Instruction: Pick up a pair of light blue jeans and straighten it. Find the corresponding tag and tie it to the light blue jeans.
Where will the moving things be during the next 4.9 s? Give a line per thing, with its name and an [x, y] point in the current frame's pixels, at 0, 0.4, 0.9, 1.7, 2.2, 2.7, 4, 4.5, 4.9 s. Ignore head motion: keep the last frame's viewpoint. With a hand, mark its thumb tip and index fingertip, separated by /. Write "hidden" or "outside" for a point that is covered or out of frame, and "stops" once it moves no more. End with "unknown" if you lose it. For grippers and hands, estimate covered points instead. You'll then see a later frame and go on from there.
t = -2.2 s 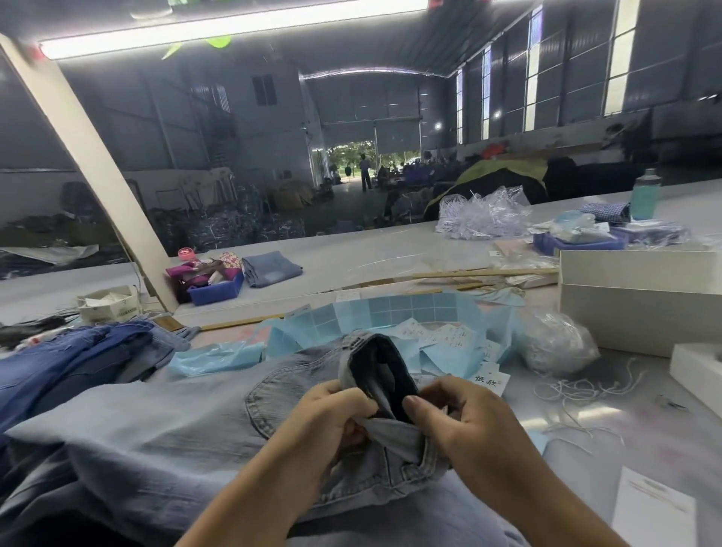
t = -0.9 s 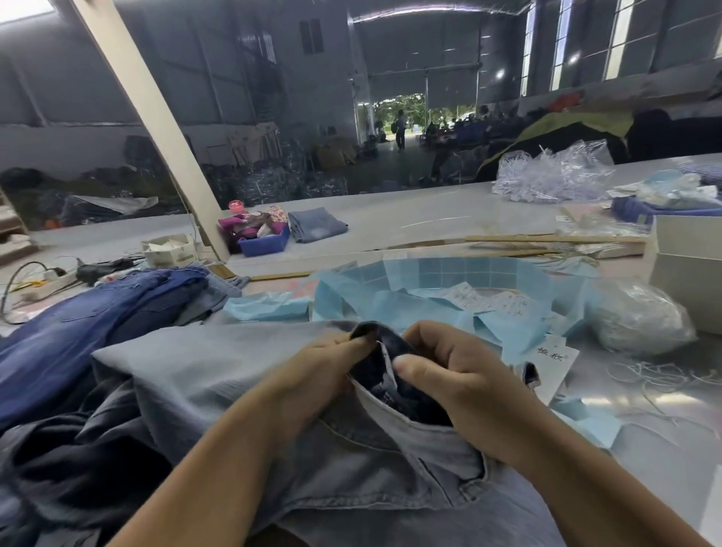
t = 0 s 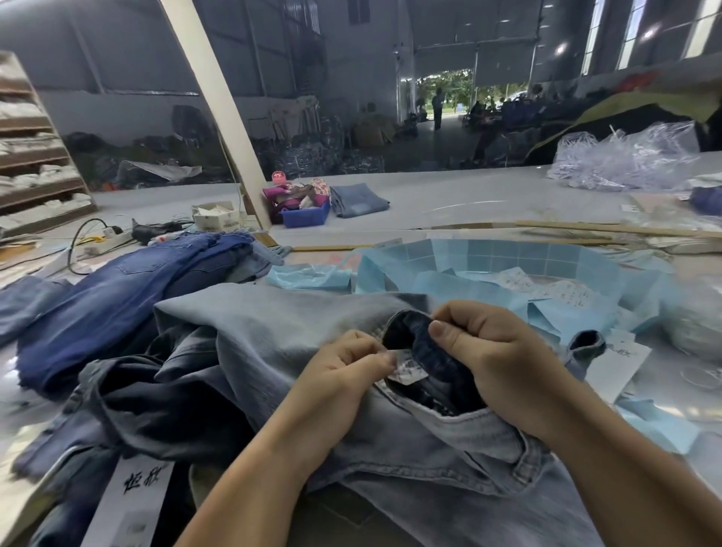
light blue jeans: [299, 367] [295, 366] [289, 370] [311, 361] [396, 375] [416, 339] stops
long blue sticker backing strip: [502, 282] [502, 282] [502, 282] [502, 282] [502, 282] [482, 285] [468, 291] [469, 295] [464, 297]
left hand: [400, 357]/[399, 379] [417, 382]/[412, 389] [410, 375]/[393, 380] [418, 375]/[435, 351] [542, 357]/[561, 355] [431, 279]/[432, 273] [411, 298]/[407, 289] [426, 305]/[406, 308] [425, 327]/[404, 315]
right hand: [430, 322]/[436, 352] [427, 336]/[435, 367] [427, 339]/[428, 369] [467, 334]/[465, 365] [568, 269]/[561, 268] [478, 305]/[475, 303] [452, 340]/[474, 314] [479, 327]/[482, 316] [440, 321]/[437, 319]

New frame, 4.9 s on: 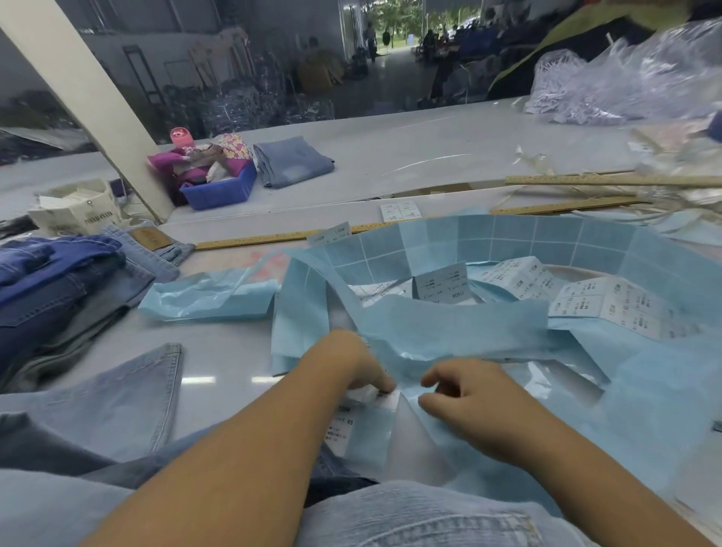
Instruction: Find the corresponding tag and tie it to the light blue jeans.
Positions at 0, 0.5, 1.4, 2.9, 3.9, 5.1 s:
white printed hang tag: outside outside outside outside [714, 523] [700, 480]
long blue sticker backing strip: [451, 325] [443, 321] [475, 304] [523, 320] [545, 343] [545, 343]
left hand: [394, 387]/[360, 358] [392, 384]/[356, 366] [460, 351]/[438, 341] [483, 234]/[498, 225] outside [706, 502]/[689, 454]
right hand: [419, 393]/[414, 381] [420, 390]/[415, 357] [446, 371]/[434, 370] [486, 387]/[497, 365] outside outside

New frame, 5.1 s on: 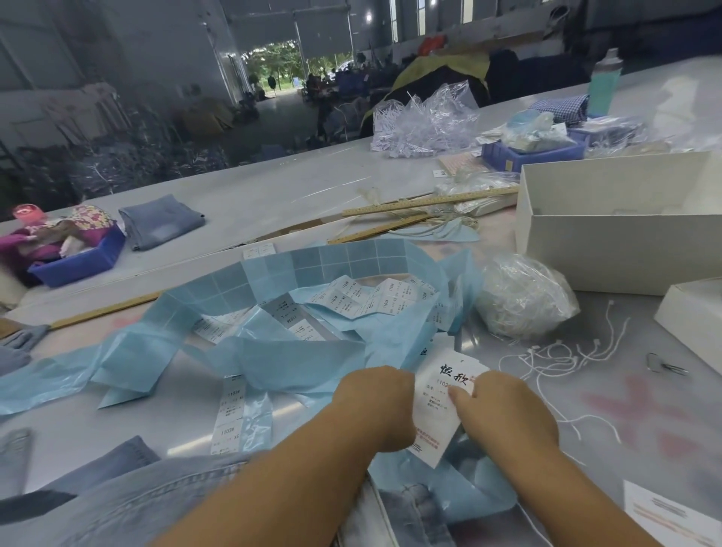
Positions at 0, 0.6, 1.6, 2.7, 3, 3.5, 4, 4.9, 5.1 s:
white printed hang tag: [440, 404] [435, 360] [438, 402] outside outside outside outside outside outside
white tag string: [544, 363] [559, 365] [511, 390] outside hidden outside outside outside outside
left hand: [409, 414]/[408, 388] [430, 408]/[432, 403] [448, 337]/[434, 350] outside unknown
right hand: [452, 380]/[471, 398] [541, 398]/[529, 389] [488, 345]/[472, 370] outside unknown

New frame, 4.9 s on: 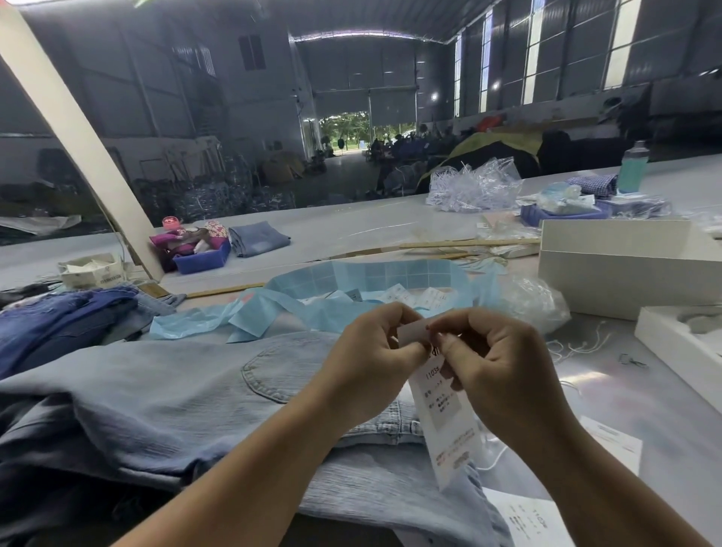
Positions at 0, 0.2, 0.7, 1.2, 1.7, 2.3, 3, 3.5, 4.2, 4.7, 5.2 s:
white printed hang tag: [442, 406] [455, 421] [468, 430] [464, 434] [456, 439] [453, 440] [482, 467] [506, 482] [461, 482] [447, 459] [435, 438]
white tag string: [434, 342] [439, 347] [446, 350] [448, 345] [442, 358] [437, 363] [468, 373] [458, 395] [425, 375] [424, 380] [428, 387]
left hand: [427, 342]/[430, 342] [435, 353]/[442, 354] [408, 347]/[444, 360] [441, 340]/[446, 366] [437, 369]/[451, 374] [439, 364]/[443, 376] [447, 420]/[441, 403] [427, 375]/[419, 383] [419, 374]/[421, 384] [412, 378]/[430, 385] [419, 388]/[418, 396]
right hand: [439, 328]/[421, 336] [448, 328]/[437, 327] [441, 349]/[442, 330] [441, 349]/[441, 337] [442, 362]/[441, 339] [438, 361]/[426, 367] [461, 376]/[473, 398] [451, 414]/[474, 433] [425, 381]/[442, 406] [432, 393]/[435, 414] [430, 400]/[431, 416]

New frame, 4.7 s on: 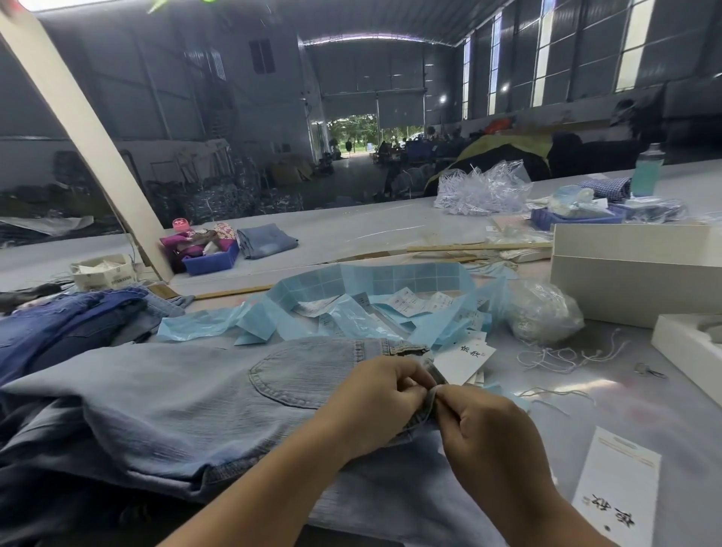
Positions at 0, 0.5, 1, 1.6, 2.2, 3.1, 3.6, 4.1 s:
white printed hang tag: [459, 472] [446, 450] [457, 438] [464, 441] [476, 457] [491, 450] [473, 448] [461, 447]
white tag string: [434, 389] [439, 396] [443, 396] [465, 381] [480, 383] [493, 379] [483, 389] [458, 387]
left hand: [423, 387]/[441, 394] [430, 396]/[428, 405] [408, 358]/[420, 373] [465, 356]/[468, 372] [477, 388]/[476, 394] [487, 378]/[489, 393] [477, 390]/[480, 398] [464, 396]/[457, 398]
right hand: [443, 402]/[446, 425] [442, 410]/[442, 427] [451, 400]/[453, 394] [484, 414]/[458, 399] [479, 391]/[485, 387] [498, 390]/[497, 377] [489, 397]/[493, 389] [451, 398]/[469, 400]

